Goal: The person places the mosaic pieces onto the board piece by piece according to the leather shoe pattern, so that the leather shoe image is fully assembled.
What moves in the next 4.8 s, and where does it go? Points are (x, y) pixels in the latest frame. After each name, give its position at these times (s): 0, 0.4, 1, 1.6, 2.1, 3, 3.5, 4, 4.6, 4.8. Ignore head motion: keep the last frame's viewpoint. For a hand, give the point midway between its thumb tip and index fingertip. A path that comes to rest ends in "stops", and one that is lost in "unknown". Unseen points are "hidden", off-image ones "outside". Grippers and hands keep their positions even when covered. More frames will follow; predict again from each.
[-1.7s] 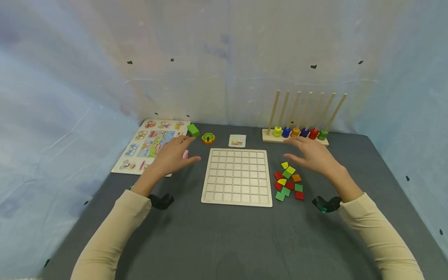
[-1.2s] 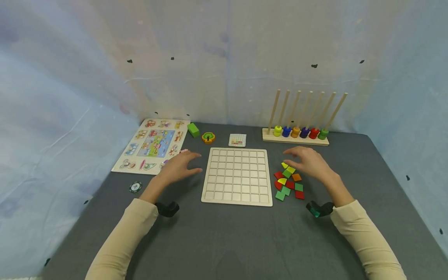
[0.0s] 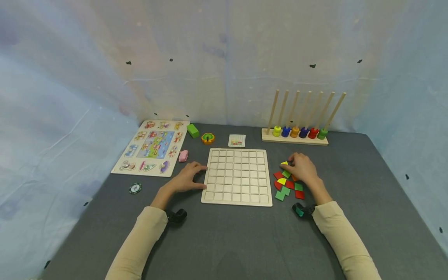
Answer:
yellow quarter-circle tile: (285, 164) (285, 163) (264, 161) (225, 170) (220, 173) stops
right hand: (284, 164) (283, 164) (259, 162) (221, 171) (218, 174) (227, 170) (255, 170) (274, 178) (278, 180) (279, 182)

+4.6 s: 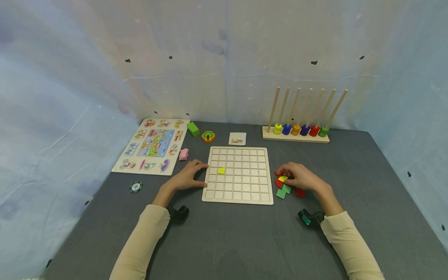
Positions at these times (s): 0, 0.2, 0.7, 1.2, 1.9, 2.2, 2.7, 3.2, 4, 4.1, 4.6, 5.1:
yellow quarter-circle tile: (283, 178) (284, 178) (274, 172) (243, 169) (237, 171) stops
orange square tile: (298, 175) (298, 175) (298, 175) (298, 175) (298, 175) (298, 175) (298, 175) (298, 175) (298, 175) (299, 175) (280, 169) (239, 176)
right hand: (279, 179) (280, 180) (269, 173) (240, 170) (233, 171) (234, 170) (252, 166) (278, 166) (295, 174) (296, 175) (277, 171) (236, 178)

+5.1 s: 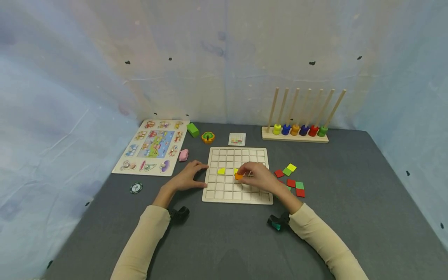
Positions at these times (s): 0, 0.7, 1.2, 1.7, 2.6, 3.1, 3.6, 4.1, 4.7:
orange square tile: (239, 177) (222, 181) stops
yellow square tile: (292, 167) (292, 167) (292, 167) (292, 167) (292, 167) (291, 167) (290, 164) (262, 163) (232, 176)
right hand: (236, 178) (221, 183) (218, 181) (232, 170) (282, 165) (289, 168) (287, 165) (258, 164) (231, 178)

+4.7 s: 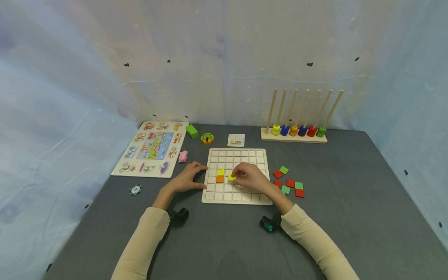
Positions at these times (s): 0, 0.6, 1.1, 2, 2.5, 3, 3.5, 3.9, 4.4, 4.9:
green square tile: (286, 190) (286, 190) (286, 190) (286, 190) (286, 190) (285, 189) (285, 189) (279, 182) (242, 184) (221, 188)
right hand: (230, 179) (227, 183) (228, 176) (272, 168) (282, 175) (281, 188) (282, 191) (274, 183) (238, 185) (219, 191)

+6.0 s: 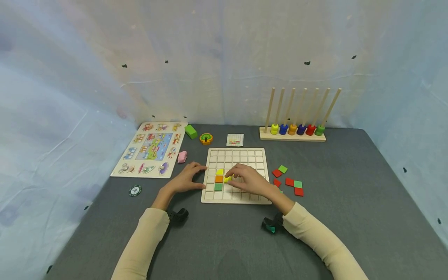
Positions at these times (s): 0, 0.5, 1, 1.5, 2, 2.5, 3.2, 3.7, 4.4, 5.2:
green square tile: (278, 194) (278, 194) (278, 194) (278, 193) (276, 187) (249, 185) (227, 188) stops
right hand: (224, 181) (248, 177) (266, 184) (273, 193) (271, 188) (244, 186) (225, 191) (225, 190) (252, 173) (260, 173)

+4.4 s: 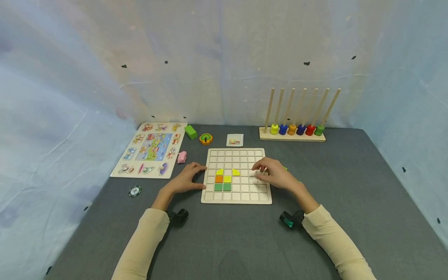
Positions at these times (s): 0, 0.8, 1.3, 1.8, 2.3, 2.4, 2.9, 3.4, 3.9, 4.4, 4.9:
green square tile: (227, 187) (227, 187) (227, 187) (227, 188) (227, 187) (228, 187) (227, 186) (256, 165) (272, 163) stops
right hand: (252, 173) (260, 173) (233, 184) (223, 189) (224, 187) (224, 189) (224, 187) (254, 164) (270, 162) (276, 168) (274, 174)

